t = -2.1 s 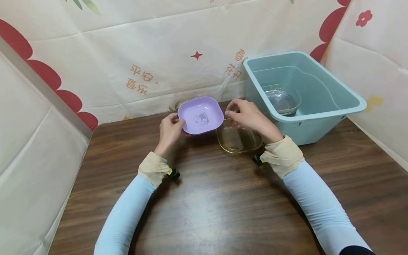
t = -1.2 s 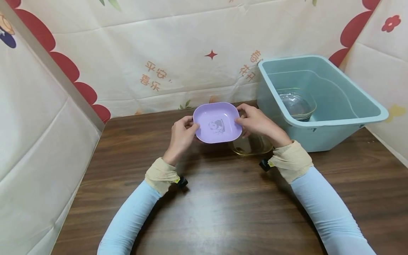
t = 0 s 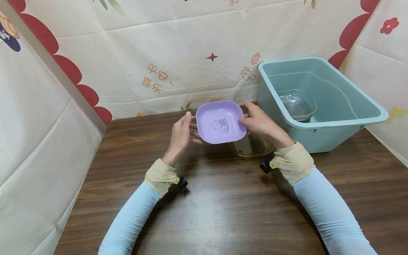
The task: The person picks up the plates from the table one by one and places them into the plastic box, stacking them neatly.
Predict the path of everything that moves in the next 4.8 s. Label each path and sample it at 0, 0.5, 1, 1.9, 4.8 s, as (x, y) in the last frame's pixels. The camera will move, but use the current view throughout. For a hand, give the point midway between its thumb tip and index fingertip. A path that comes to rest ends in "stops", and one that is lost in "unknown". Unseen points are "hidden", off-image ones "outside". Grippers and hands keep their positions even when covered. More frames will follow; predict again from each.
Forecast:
purple plastic plate: (221, 122) (223, 119) (227, 117) (234, 113) (293, 102)
left hand: (201, 116) (202, 124) (201, 124) (203, 125) (206, 128)
right hand: (244, 115) (247, 112) (251, 108) (259, 102) (318, 96)

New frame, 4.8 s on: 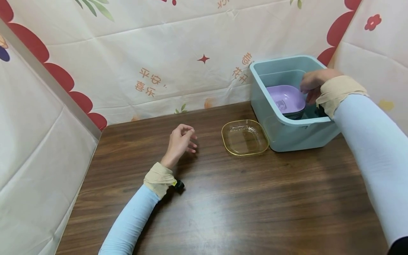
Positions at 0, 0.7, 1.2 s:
right hand: (308, 93) (306, 94) (305, 68)

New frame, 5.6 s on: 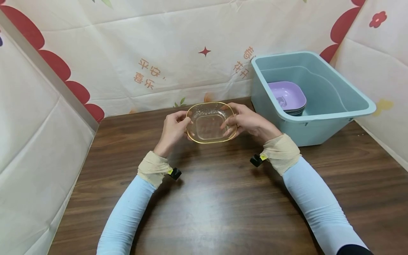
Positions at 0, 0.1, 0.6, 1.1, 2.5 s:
clear gold-rimmed plate: (212, 123) (212, 123) (214, 121) (217, 112) hidden
right hand: (230, 116) (231, 115) (234, 113) (240, 104) unknown

